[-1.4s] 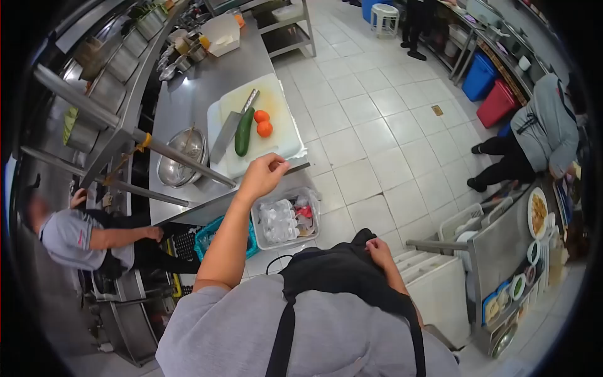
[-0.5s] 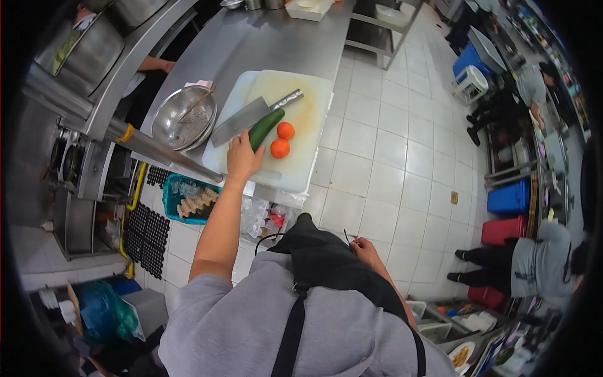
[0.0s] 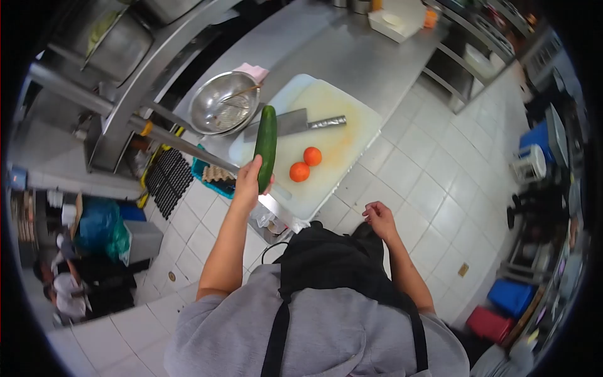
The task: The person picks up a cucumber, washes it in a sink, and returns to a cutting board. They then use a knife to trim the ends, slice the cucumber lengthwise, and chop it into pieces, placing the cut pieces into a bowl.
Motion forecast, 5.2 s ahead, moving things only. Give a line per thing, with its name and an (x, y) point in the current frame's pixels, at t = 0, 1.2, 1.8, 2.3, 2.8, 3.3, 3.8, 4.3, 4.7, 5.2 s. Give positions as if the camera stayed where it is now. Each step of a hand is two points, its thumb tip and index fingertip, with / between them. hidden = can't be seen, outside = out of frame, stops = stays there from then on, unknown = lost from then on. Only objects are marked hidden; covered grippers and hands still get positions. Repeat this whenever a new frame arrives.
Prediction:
green cucumber: (267, 147) (185, 249) (134, 220) (113, 192) (106, 157) (91, 157) (84, 149) (87, 136) (90, 125) (90, 118)
left hand: (259, 155)/(271, 165) (181, 284)/(182, 280) (135, 242)/(136, 241) (108, 209)/(109, 209) (93, 171)/(94, 170) (83, 155)/(87, 155) (76, 151)/(80, 149) (80, 133)/(82, 134) (82, 127)/(87, 125) (83, 116)/(85, 118)
right hand: (368, 207)/(365, 208) (153, 241)/(159, 248) (112, 209)/(115, 214) (96, 183)/(100, 188) (97, 145)/(97, 150) (80, 150)/(83, 155) (82, 129)/(84, 131) (87, 121)/(92, 120) (80, 121)/(82, 125) (84, 122)/(86, 124)

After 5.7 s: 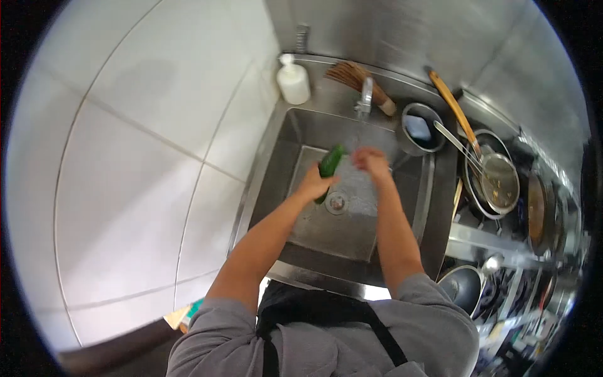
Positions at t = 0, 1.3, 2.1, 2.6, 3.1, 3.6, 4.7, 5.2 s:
green cucumber: (328, 171) outside outside outside outside outside outside outside
left hand: (339, 176)/(323, 167) outside outside outside outside outside unknown
right hand: (359, 148)/(356, 152) (251, 311)/(253, 302) (224, 370)/(226, 368) outside outside outside unknown

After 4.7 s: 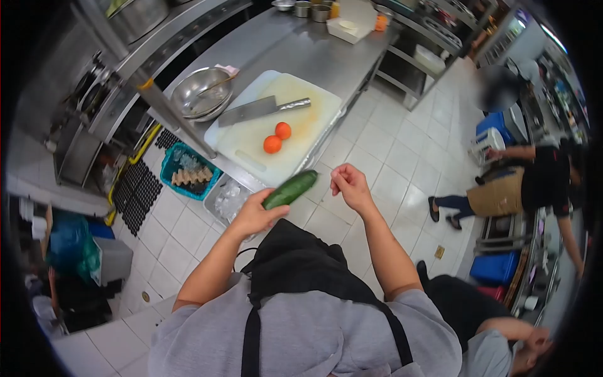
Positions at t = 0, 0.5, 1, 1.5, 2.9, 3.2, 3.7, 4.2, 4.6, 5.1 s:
green cucumber: (289, 190) (246, 140) (253, 131) (270, 116) (271, 121) stops
steel cleaver knife: (262, 109) (262, 109) (281, 98) (311, 105) (304, 96) (310, 86) (307, 94) stops
left hand: (289, 210)/(284, 197) (247, 151)/(237, 145) (254, 137)/(242, 128) (268, 111)/(262, 110) (274, 116)/(267, 109) (293, 94)/(284, 89) (286, 94)/(290, 93) (217, 143)/(215, 140) (204, 193)/(200, 191) (270, 242)/(269, 246)
right hand: (332, 173)/(332, 175) (295, 113)/(291, 99) (306, 102)/(303, 95) (342, 119)/(342, 112) (333, 110)/(332, 104) (334, 103)/(325, 91) (331, 110)/(324, 97) (361, 129)/(366, 116) (346, 179)/(345, 171) (369, 182)/(367, 175)

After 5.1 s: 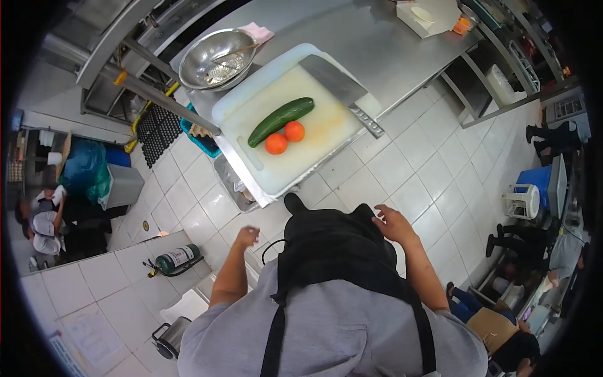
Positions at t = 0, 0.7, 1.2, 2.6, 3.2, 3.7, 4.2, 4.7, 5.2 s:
left hand: (260, 228)/(258, 231) (332, 240)/(324, 235) (294, 292)/(291, 293) (266, 282)/(265, 282) (297, 249)/(293, 250) (285, 246)/(283, 248) (302, 273)/(302, 275) (393, 283)/(399, 282) (395, 282)/(397, 281)
right hand: (374, 219)/(377, 208) (409, 251)/(407, 252) (410, 252)/(409, 253) (372, 268)/(374, 266) (401, 259)/(401, 260) (398, 239)/(398, 239) (388, 182)/(389, 180) (363, 172)/(366, 171) (364, 204)/(362, 200)

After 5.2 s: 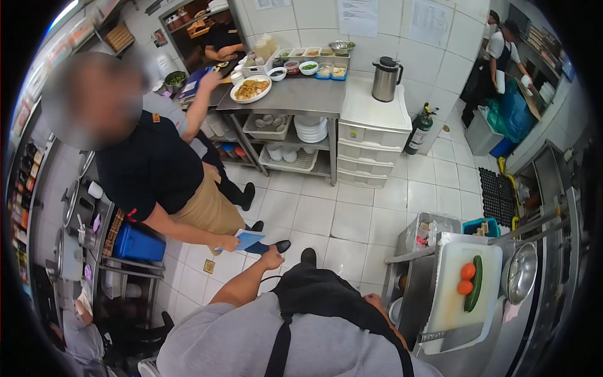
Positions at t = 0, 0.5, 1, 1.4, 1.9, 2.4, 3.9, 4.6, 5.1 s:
left hand: (285, 259)/(281, 260) (275, 261)/(268, 268) (281, 248)/(278, 249) (259, 273)/(257, 275) (305, 227)/(303, 228) (314, 206)/(311, 207) (320, 246)/(321, 242) (301, 249)/(301, 246) (276, 231)/(276, 228)
right hand: (364, 295)/(365, 297) (376, 295)/(376, 297) (364, 282)/(365, 283) (365, 304)/(365, 307) (368, 302)/(367, 304) (351, 296)/(351, 300) (285, 335)/(285, 335) (255, 315)/(254, 316) (238, 312)/(237, 312)

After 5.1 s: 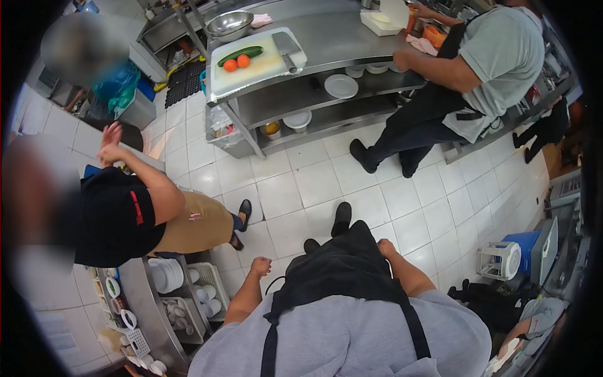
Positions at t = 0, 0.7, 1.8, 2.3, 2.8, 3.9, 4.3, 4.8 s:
left hand: (272, 259)/(270, 261) (274, 261)/(273, 264) (271, 267)/(270, 269) (270, 267)/(271, 269) (284, 249)/(282, 249) (398, 293)/(391, 291) (398, 294)/(394, 292) (430, 292)/(429, 293)
right hand: (375, 244)/(377, 246) (371, 249)/(376, 249) (367, 249)/(373, 248) (371, 250)/(374, 250) (390, 274)/(392, 277) (424, 299)/(420, 303) (421, 303)/(419, 304) (409, 333)/(404, 335)

